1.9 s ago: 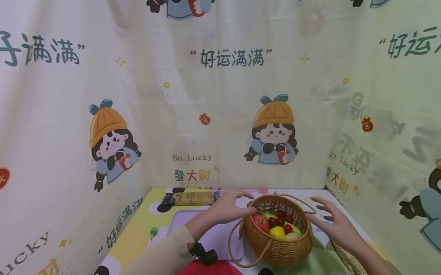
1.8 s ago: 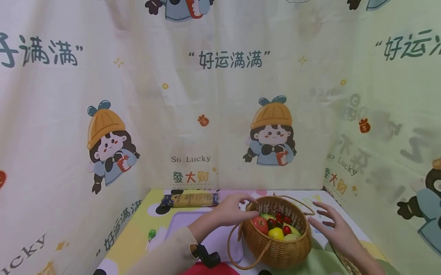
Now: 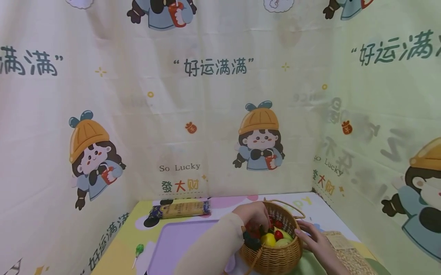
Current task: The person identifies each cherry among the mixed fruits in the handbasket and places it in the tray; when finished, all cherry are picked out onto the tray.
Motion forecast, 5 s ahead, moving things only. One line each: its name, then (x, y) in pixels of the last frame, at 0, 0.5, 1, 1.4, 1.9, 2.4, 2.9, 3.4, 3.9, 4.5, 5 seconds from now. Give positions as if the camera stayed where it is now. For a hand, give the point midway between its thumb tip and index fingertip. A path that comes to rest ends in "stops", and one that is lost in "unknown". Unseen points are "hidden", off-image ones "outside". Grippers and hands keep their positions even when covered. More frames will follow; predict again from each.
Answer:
dark red cherry: hidden hidden hidden (265, 222) (261, 214) (240, 205) (220, 214) (215, 227) (216, 230) stops
left hand: (269, 233) (269, 236) (269, 231) (268, 227) (265, 220) (243, 209) (224, 218) (218, 231) (219, 235) (221, 224) (244, 210)

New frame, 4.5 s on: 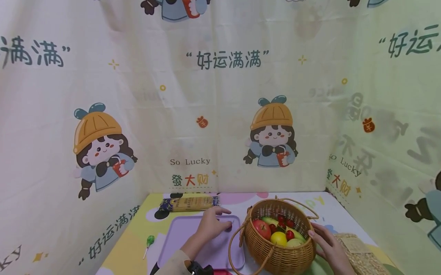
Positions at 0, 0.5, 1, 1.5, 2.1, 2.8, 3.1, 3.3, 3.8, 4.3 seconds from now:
bright red cherry: (289, 235) (289, 235) (289, 235) (289, 235) hidden hidden hidden hidden hidden (280, 220)
left hand: (232, 221) (256, 208) (279, 217) (291, 231) (297, 237) (295, 243) (296, 242) (296, 241) (294, 236) (283, 225)

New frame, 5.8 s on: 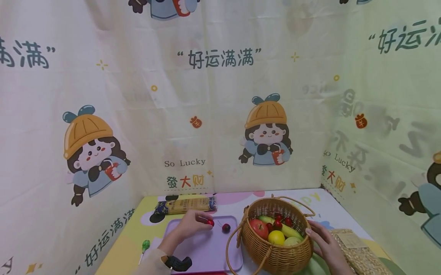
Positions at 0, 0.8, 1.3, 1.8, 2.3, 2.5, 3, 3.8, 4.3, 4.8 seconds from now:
left hand: (212, 226) (209, 230) (209, 230) (217, 220) (242, 209) (251, 207) (274, 212) (282, 220) (286, 229) (287, 232)

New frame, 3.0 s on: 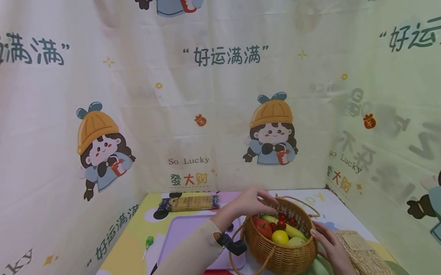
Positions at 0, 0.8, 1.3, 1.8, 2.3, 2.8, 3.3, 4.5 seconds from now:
red cherry: (281, 225) (281, 225) hidden hidden hidden hidden (280, 219) (249, 210)
left hand: (278, 212) (287, 220) (290, 229) (291, 232) (289, 229) (285, 227) (283, 225) (250, 214)

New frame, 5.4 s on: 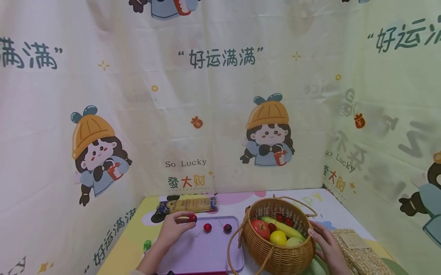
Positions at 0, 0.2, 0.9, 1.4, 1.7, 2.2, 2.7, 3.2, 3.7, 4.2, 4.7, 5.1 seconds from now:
red cherry: (192, 218) (189, 221) (188, 227) stops
left hand: (194, 222) (190, 224) (189, 232) (189, 230) (197, 218) (231, 207) (272, 211) (284, 219) (283, 228) (283, 234) (283, 236) (286, 229)

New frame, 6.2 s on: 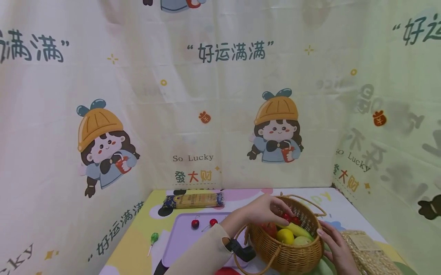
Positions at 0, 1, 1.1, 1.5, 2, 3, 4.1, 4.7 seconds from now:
dark red cherry: (285, 217) (243, 222) (237, 224) (229, 238) (228, 244) (229, 245) hidden hidden
left hand: (292, 223) (246, 224) (241, 226) (232, 241) (236, 252) (238, 221) (287, 213) (293, 219)

